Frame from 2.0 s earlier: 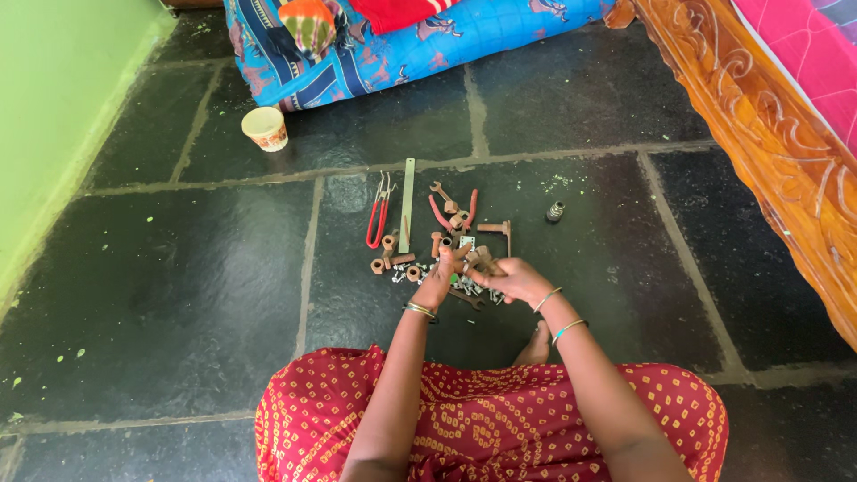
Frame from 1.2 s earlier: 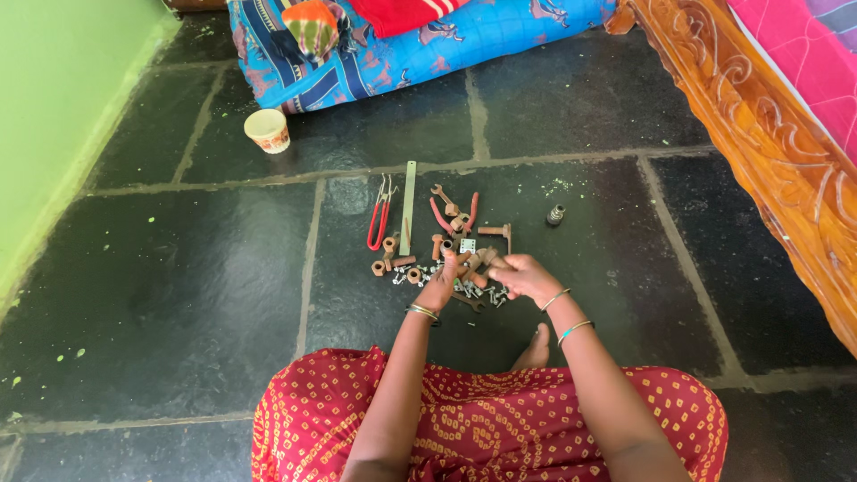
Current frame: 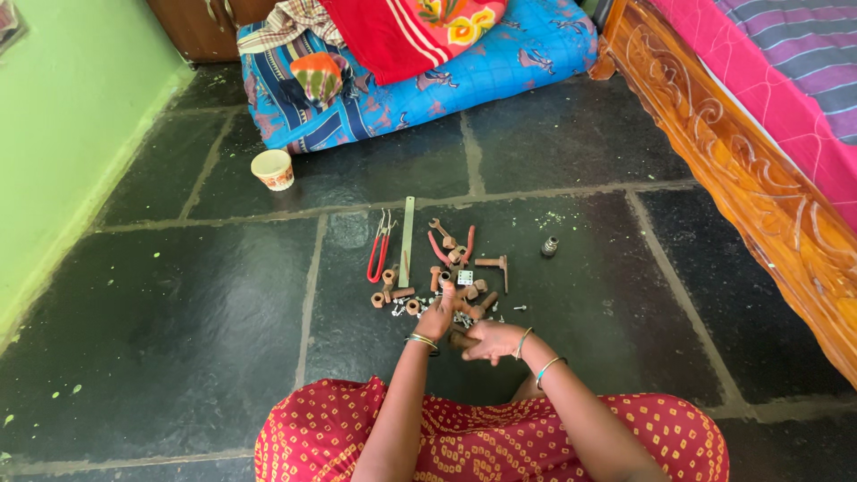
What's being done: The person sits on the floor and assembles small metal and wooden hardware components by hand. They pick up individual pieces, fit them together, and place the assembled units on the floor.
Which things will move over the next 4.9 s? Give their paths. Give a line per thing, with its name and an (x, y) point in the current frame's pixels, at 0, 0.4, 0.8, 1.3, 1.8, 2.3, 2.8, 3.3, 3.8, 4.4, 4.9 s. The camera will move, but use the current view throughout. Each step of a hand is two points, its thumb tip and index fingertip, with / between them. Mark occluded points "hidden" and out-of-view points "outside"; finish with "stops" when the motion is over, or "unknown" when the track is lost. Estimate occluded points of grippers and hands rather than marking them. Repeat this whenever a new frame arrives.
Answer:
rusty L-shaped bolt and nut assembly: (461, 339) (472, 294) (465, 325) (465, 296) (470, 318) (472, 284) (467, 303) (450, 319) (475, 290) (469, 297) (461, 336)
left hand: (444, 285)/(470, 304) (442, 286)/(468, 300) (441, 284)/(473, 307) (441, 286)/(468, 300) (436, 280)/(473, 294) (438, 281)/(470, 285) (442, 280)/(462, 290) (426, 275)/(453, 272) (434, 274)/(470, 283) (441, 285)/(464, 302) (440, 283)/(478, 305)
right hand: (461, 358)/(472, 356) (483, 298)/(482, 314) (467, 340)/(459, 316) (474, 300)/(472, 313) (470, 337)/(465, 320) (483, 289)/(478, 301) (472, 316)/(477, 322) (459, 341)/(457, 341) (482, 303)/(486, 309) (484, 299)/(476, 312) (466, 355)/(474, 353)

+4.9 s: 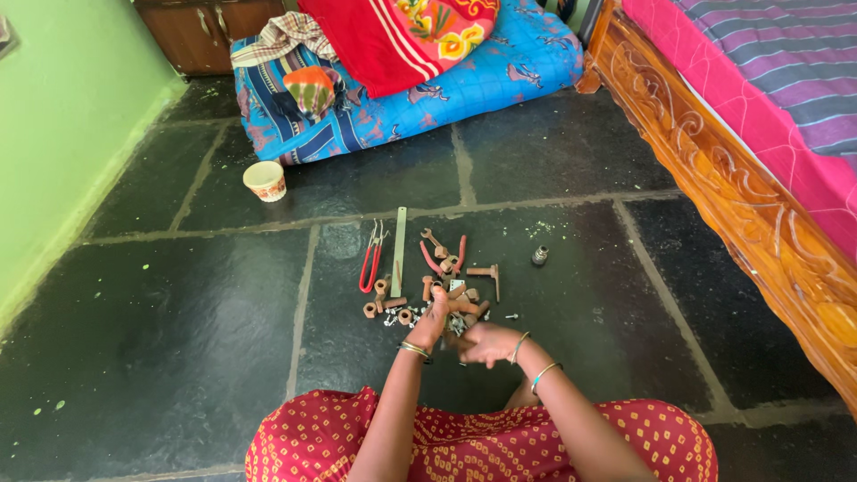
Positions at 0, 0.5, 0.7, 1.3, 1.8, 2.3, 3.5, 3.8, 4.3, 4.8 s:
rusty L-shaped bolt and nut assembly: (457, 341) (467, 297) (468, 310) (462, 306) (451, 345) (475, 287) (462, 308) (454, 324) (468, 302) (455, 319)
left hand: (435, 289)/(473, 310) (440, 294)/(469, 301) (441, 292)/(465, 303) (440, 291)/(458, 297) (436, 292)/(465, 322) (435, 285)/(464, 290) (424, 280)/(448, 274) (425, 282)/(426, 268) (429, 284)/(467, 308) (431, 283)/(466, 302)
right hand: (462, 360)/(469, 359) (479, 302)/(475, 312) (475, 325)/(474, 326) (477, 303)/(469, 320) (456, 354)/(443, 321) (492, 287)/(484, 306) (468, 308)/(473, 325) (463, 330)/(466, 343) (484, 289)/(477, 310) (463, 319)/(460, 338)

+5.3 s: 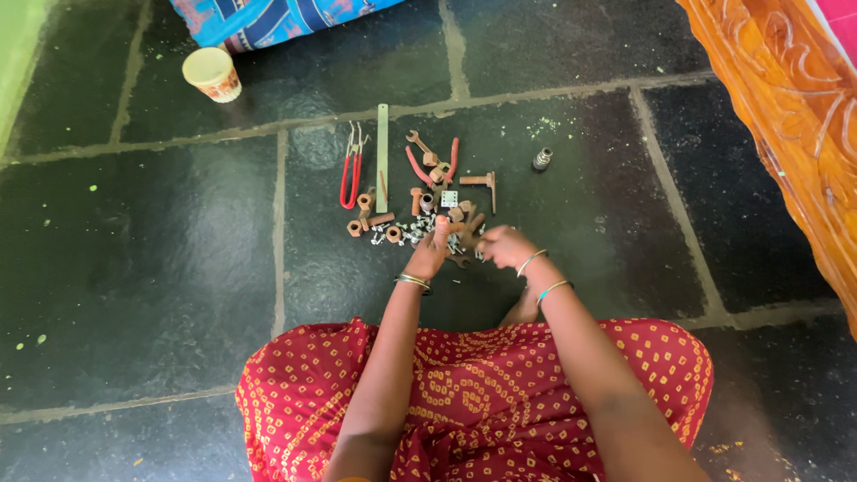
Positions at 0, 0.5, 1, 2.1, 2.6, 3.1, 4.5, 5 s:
rusty L-shaped bolt and nut assembly: (470, 234) (573, 202) (550, 197) (553, 156) stops
rusty bolt with thin metal arm: (485, 182) (485, 182) (485, 182) (485, 182) (507, 217) (490, 243) (454, 231) (471, 222)
left hand: (441, 218)/(461, 228) (440, 218)/(459, 230) (440, 222)/(455, 234) (457, 224)/(462, 236) (464, 235)/(458, 227) (474, 265)/(462, 257) (445, 237)/(439, 236) (456, 229)/(467, 244)
right hand: (483, 250)/(481, 252) (571, 209)/(573, 206) (540, 216)/(544, 206) (494, 197)/(508, 174) (518, 196)/(518, 196) (488, 219)/(491, 224) (473, 214)/(463, 239) (488, 203)/(476, 229)

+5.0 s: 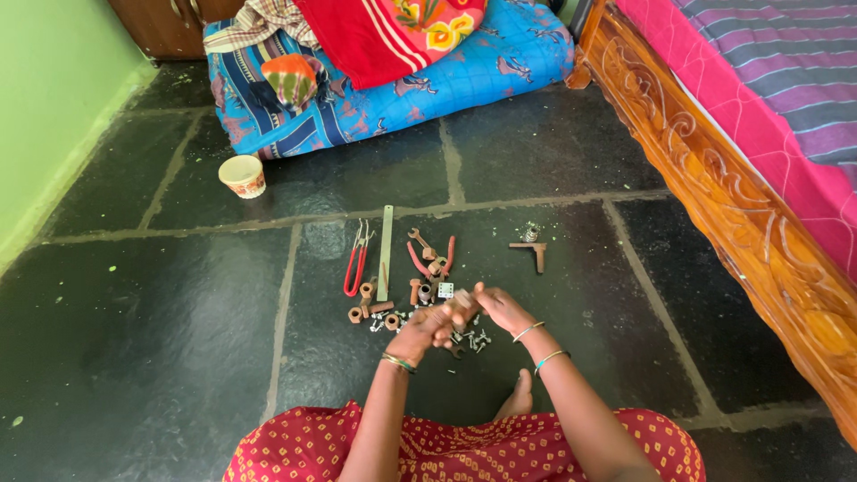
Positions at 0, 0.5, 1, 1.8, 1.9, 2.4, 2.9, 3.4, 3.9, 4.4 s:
rusty bolt with thin metal arm: (462, 304) (475, 327) (444, 299) (441, 304) (449, 306) (470, 319) (467, 324) (448, 294) (479, 322) (464, 323)
left hand: (449, 309)/(458, 325) (472, 335)/(467, 345) (439, 307)/(439, 319) (439, 320)/(431, 322) (442, 327)/(430, 327) (470, 339)/(468, 334) (469, 345)/(456, 341) (447, 306)/(447, 312) (482, 339)/(474, 340) (471, 339)/(458, 336)

